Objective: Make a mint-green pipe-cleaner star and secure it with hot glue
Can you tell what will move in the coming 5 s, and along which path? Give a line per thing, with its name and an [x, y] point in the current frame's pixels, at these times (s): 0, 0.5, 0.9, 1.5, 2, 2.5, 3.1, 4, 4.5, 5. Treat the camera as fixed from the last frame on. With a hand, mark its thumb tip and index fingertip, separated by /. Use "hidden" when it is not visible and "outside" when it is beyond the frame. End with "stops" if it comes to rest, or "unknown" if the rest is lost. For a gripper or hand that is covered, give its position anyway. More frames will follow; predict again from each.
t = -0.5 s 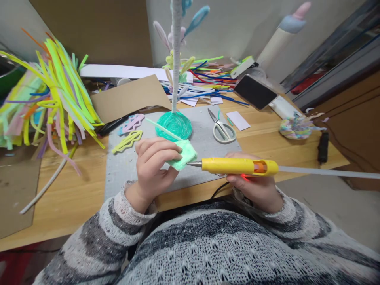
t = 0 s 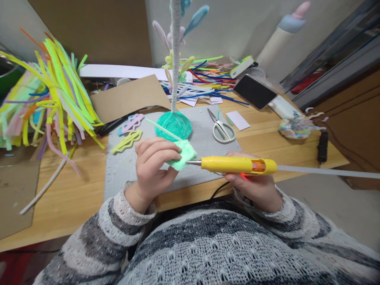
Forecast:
yellow hot glue gun: [236, 165] [241, 162] [248, 159] [245, 162] [247, 162] [245, 165] [247, 163] [249, 168] [248, 169] [247, 163]
right hand: [222, 176]/[226, 177] [225, 173]/[227, 171] [230, 168]/[229, 165] [227, 171]/[229, 172] [229, 171]/[229, 171] [226, 174]/[229, 174] [230, 171]/[231, 174] [244, 185]/[232, 180] [242, 183]/[232, 181] [241, 173]/[234, 175]

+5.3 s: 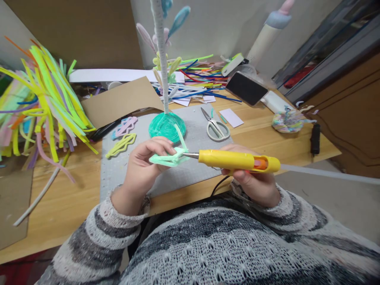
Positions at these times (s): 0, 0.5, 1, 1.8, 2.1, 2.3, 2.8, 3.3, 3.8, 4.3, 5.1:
mint-green pipe-cleaner star: [171, 158] [170, 156] [169, 155] [169, 155] [168, 153] [164, 148] [168, 149] [170, 150] [172, 151] [175, 153] [177, 152]
yellow hot glue gun: [237, 161] [234, 154] [239, 150] [236, 154] [236, 156] [233, 142] [213, 150] [199, 145] stops
left hand: [175, 162]/[166, 160] [175, 160]/[165, 159] [171, 159]/[161, 157] [169, 159]/[162, 155] [172, 159]/[162, 157] [167, 156]/[158, 151] [172, 158]/[161, 152] [171, 158]/[165, 150] [177, 160]/[166, 153] [179, 161]/[167, 155] [182, 162]/[172, 156]
right hand: [232, 174]/[223, 172] [230, 166]/[224, 159] [238, 160]/[229, 157] [231, 165]/[226, 157] [229, 167]/[224, 162] [228, 146]/[221, 148] [210, 148]/[222, 158] [187, 159]/[186, 160] [188, 161]/[192, 161] [191, 159]/[193, 163] [197, 150]/[201, 154]

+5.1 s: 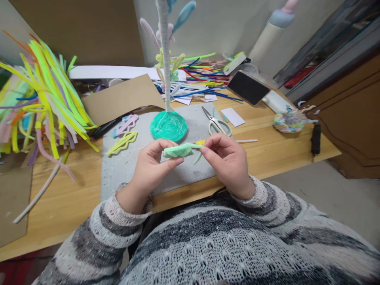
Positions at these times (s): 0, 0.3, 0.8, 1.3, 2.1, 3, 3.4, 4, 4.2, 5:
mint-green pipe-cleaner star: [179, 150] [179, 150] [177, 148] [177, 146] [176, 146] [174, 147] [176, 147] [179, 156] [179, 157] [194, 156]
left hand: [185, 160]/[175, 154] [184, 160]/[173, 154] [179, 155]/[172, 148] [177, 152]/[176, 143] [177, 150]/[177, 142] [176, 150]/[177, 141] [179, 151]/[178, 144] [181, 164]/[172, 161] [181, 165]/[175, 162] [174, 145]/[168, 137]
right hand: [199, 149]/[204, 152] [199, 149]/[204, 152] [199, 150]/[203, 154] [197, 149]/[198, 140] [193, 153]/[193, 147] [190, 155]/[187, 151] [190, 156]/[190, 152] [187, 168]/[195, 158] [185, 169]/[196, 159] [204, 160]/[208, 145]

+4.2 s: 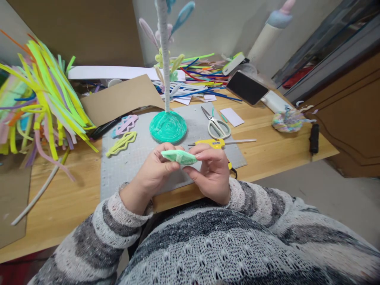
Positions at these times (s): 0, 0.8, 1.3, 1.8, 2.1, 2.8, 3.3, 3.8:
mint-green pipe-cleaner star: [179, 157] [194, 156] [194, 152] [199, 175] [198, 179] [196, 160] [196, 161] [189, 173]
left hand: [181, 165]/[175, 162] [174, 145]/[168, 137] [177, 148]/[180, 147] [178, 165]/[179, 157] [186, 186]/[188, 168] [177, 174]/[190, 156] [162, 157]/[189, 156] [182, 164]/[183, 156]
right hand: [185, 169]/[196, 159] [204, 160]/[208, 145] [198, 161]/[208, 149] [211, 190]/[209, 206] [209, 189]/[211, 204] [205, 164]/[208, 148] [205, 166]/[209, 150] [197, 178]/[199, 160]

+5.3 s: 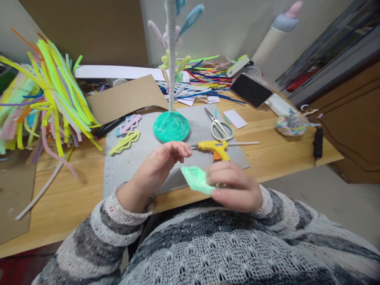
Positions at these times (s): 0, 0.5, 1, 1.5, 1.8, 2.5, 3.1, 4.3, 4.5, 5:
mint-green pipe-cleaner star: [198, 180] [200, 178] [202, 179] [202, 180] [201, 175] [197, 170] [195, 172] [193, 161] stops
left hand: [167, 144]/[185, 159] [183, 167]/[185, 150] [190, 180]/[193, 173] [192, 179]/[189, 176] [189, 172]/[185, 171] [185, 168]/[181, 170] [183, 170]/[180, 171] [182, 150]/[184, 155] [185, 154]/[183, 160] [187, 156]/[179, 165]
right hand: [209, 194]/[211, 202] [216, 195]/[216, 205] [215, 192]/[215, 207] [213, 193]/[212, 206] [207, 186]/[212, 180] [204, 179]/[212, 163] [205, 177]/[209, 160] [199, 167]/[204, 153] stops

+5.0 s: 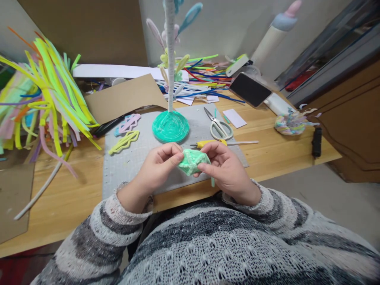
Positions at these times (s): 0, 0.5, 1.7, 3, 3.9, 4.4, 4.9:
mint-green pipe-cleaner star: [193, 162] [193, 165] [192, 158] [195, 157] [186, 151] [183, 152] [173, 143]
white-handled scissors: [217, 124] [217, 124] [217, 124] [217, 124] [217, 124] [233, 96] [230, 162]
left hand: [187, 155]/[179, 164] [190, 158]/[189, 154] [190, 159]/[189, 153] [191, 165]/[186, 155] [185, 153]/[183, 153] [184, 158]/[180, 141] [179, 147]/[158, 127]
right hand: [197, 167]/[202, 154] [195, 170]/[199, 157] [217, 147]/[225, 139] [197, 156]/[193, 159] [222, 131]/[224, 132] [229, 116]/[228, 116] [219, 178]/[219, 166]

